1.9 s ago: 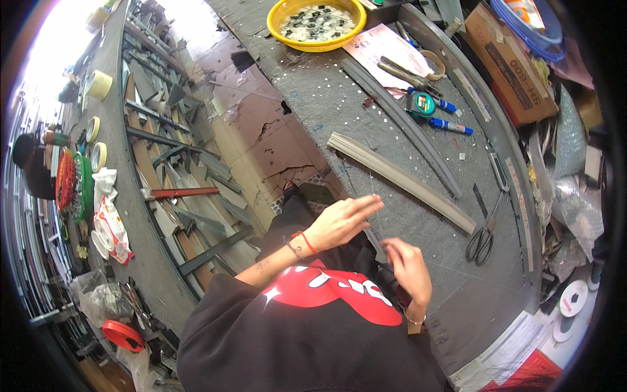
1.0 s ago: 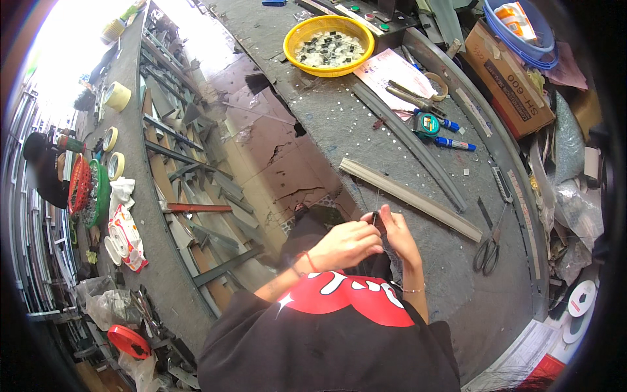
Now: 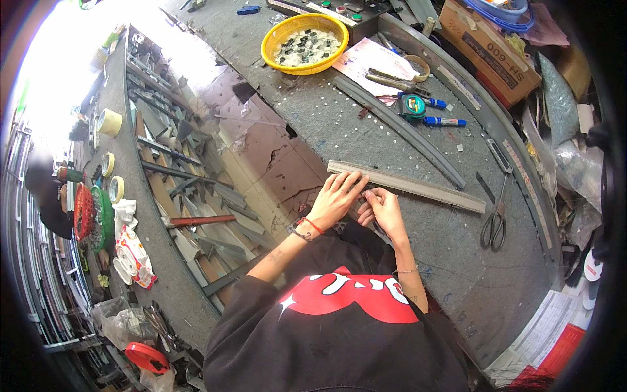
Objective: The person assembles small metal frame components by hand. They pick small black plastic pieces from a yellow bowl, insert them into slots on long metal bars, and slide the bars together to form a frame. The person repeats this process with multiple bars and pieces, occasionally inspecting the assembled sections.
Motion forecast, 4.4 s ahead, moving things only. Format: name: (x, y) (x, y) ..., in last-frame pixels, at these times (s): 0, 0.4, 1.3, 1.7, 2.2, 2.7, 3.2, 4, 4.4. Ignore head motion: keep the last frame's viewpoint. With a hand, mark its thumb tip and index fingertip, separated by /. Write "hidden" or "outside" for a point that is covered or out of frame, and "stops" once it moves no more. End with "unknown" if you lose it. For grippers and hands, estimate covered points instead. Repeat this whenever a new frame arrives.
thin gray string: (364, 201) (365, 195) (371, 196) (371, 199) (373, 198) (374, 196) (379, 226) (365, 205) (371, 199)
left hand: (355, 197)/(364, 177) (354, 187)/(363, 176) (378, 191)/(370, 183) (379, 192)/(371, 188) (378, 189)/(370, 188) (378, 188)/(370, 187) (363, 195)/(362, 182) (361, 192)/(358, 186) (370, 186)/(370, 179)
right hand: (367, 191)/(362, 197) (370, 188)/(361, 193) (371, 190)/(364, 192) (372, 194)/(364, 194) (372, 193)/(368, 198) (374, 193)/(367, 198) (387, 235)/(381, 234) (370, 208)/(364, 194) (384, 200)/(367, 194)

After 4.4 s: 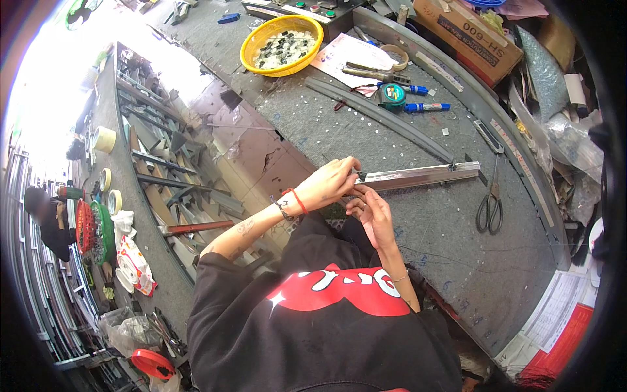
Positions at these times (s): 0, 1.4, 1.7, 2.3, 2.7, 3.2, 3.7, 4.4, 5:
beige metal bar assembly: (402, 179) (406, 182) (406, 179) (409, 181) (408, 172) (411, 174) (413, 173) (407, 171) (397, 168)
thin gray string: (357, 191) (360, 195) (363, 196) hidden hidden hidden hidden (368, 196) (382, 187)
left hand: (354, 178)/(354, 171) (360, 192)/(354, 187) (363, 188)/(357, 188) (378, 186)/(366, 186) (368, 177)/(364, 167) (370, 175)/(362, 159) (355, 189)/(360, 168) (359, 195)/(356, 165) (344, 183)/(345, 161)
right hand: (370, 191)/(353, 186) (369, 184)/(355, 193) (371, 187)/(361, 200) (376, 186)/(367, 195) (377, 173)/(365, 176) (378, 183)/(372, 199) (358, 198)/(367, 187) (374, 196)/(380, 195) (381, 183)/(381, 193)

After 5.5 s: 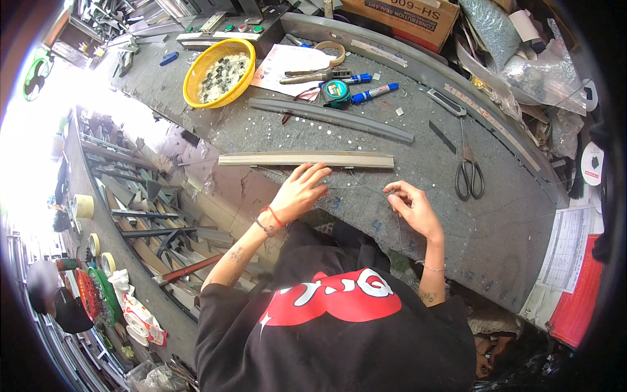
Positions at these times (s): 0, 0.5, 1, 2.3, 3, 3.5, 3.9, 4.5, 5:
thin gray string: (377, 191) (339, 185) (294, 190) (268, 176) (264, 174) (261, 175) (267, 174) hidden hidden
left hand: (322, 196)/(324, 189) (334, 188)/(333, 183) (311, 215)/(307, 211) (270, 171)/(269, 177) (268, 169)/(262, 167) (270, 173)/(254, 167) (270, 176)/(266, 171) (273, 172)/(266, 159) (354, 172)/(352, 142)
right hand: (391, 196)/(388, 194) (391, 177)/(395, 164) (392, 246)/(387, 231) (294, 168)/(298, 148) (294, 165)/(299, 150) (293, 165)/(298, 150) (293, 165)/(297, 150) (391, 202)/(393, 194) (361, 179)/(366, 177)

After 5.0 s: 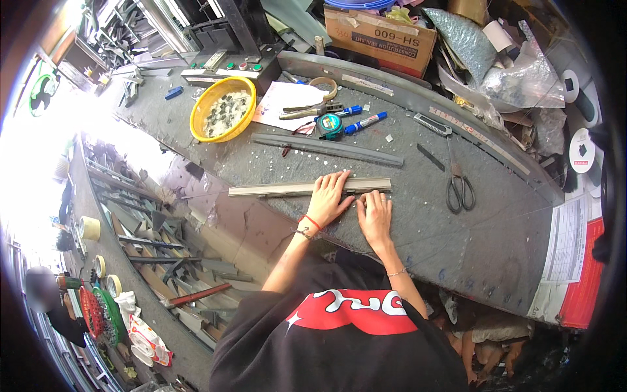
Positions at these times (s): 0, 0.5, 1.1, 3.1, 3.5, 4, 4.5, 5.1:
beige metal bar assembly: (311, 188) (310, 188) (311, 186) (287, 165) stops
thin gray string: hidden (370, 191) (367, 193) (296, 224) (313, 223) (313, 224) (335, 233) (325, 280)
left hand: (351, 197)/(347, 170) (351, 196)/(351, 173) (361, 188)/(348, 176) (263, 202)/(269, 198) (258, 197)/(269, 190) (263, 198)/(260, 193) (282, 213)/(287, 209) (315, 285)/(339, 270)
right hand: (357, 203)/(363, 202) (372, 188)/(370, 192) (380, 187)/(376, 190) (322, 260)/(332, 257) (363, 254)/(393, 249) (365, 256)/(386, 255) (385, 262)/(385, 261) (323, 300)/(326, 301)

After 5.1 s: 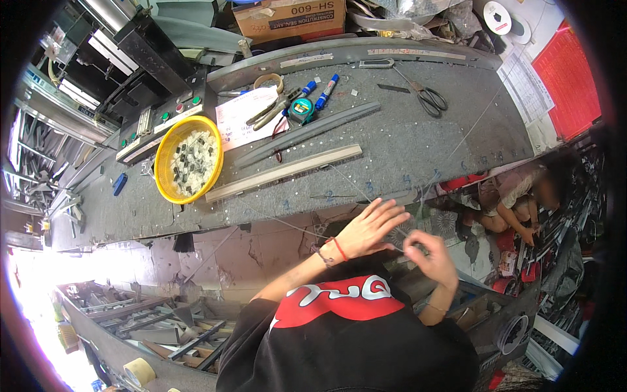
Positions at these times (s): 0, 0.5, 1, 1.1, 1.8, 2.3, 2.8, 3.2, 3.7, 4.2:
thin gray string: (397, 233) (344, 211) (397, 203) (401, 204) (330, 249) (322, 279) (282, 265) (284, 225) (364, 211) (380, 175)
left hand: (388, 246)/(401, 216) (379, 233)/(372, 229) (312, 210)/(312, 211) (310, 206)/(309, 207) (312, 238)/(309, 223) (324, 293)/(328, 285) (210, 284)/(220, 281) (207, 255)/(212, 251) (368, 228)/(365, 201) (372, 180)/(372, 178)
right hand: (411, 246)/(413, 246) (431, 227)/(440, 199) (489, 193)/(486, 195) (494, 193)/(489, 198) (348, 251)/(348, 247) (327, 289)/(323, 283) (400, 227)/(398, 222) (418, 175)/(418, 169) (372, 224)/(366, 219) (393, 169)/(389, 163)

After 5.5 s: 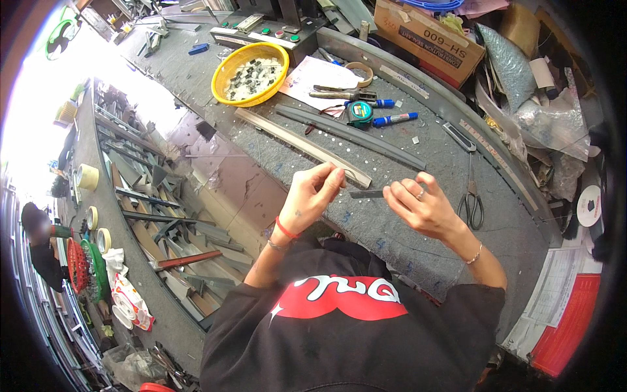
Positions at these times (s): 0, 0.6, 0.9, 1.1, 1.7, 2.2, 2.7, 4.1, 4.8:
beige metal bar assembly: (306, 146) (306, 146) (306, 146) (306, 146) (306, 146) (306, 146) (306, 146) (292, 173) (303, 207)
flat dark cutter blade: (372, 194) (353, 174) (355, 171) (451, 134) (453, 164) stops
thin gray string: (351, 182) (371, 179) (373, 178) (363, 198) (268, 195) (280, 177) (326, 202) (411, 209) (383, 206)
left hand: (341, 172)/(341, 185) (373, 186)/(381, 199) (368, 188)/(374, 208) (373, 219)/(370, 235) (272, 229)/(264, 218) (284, 175)/(297, 178) (376, 273)/(368, 264) (337, 198)/(331, 179) (354, 234)/(369, 194)
right hand: (399, 200)/(391, 189) (382, 170)/(374, 161) (392, 171)/(383, 159) (455, 127)/(455, 124) (468, 162)/(471, 154) (391, 195)/(388, 187) (331, 211)/(323, 213) (442, 209)/(441, 208) (356, 197)/(358, 191)

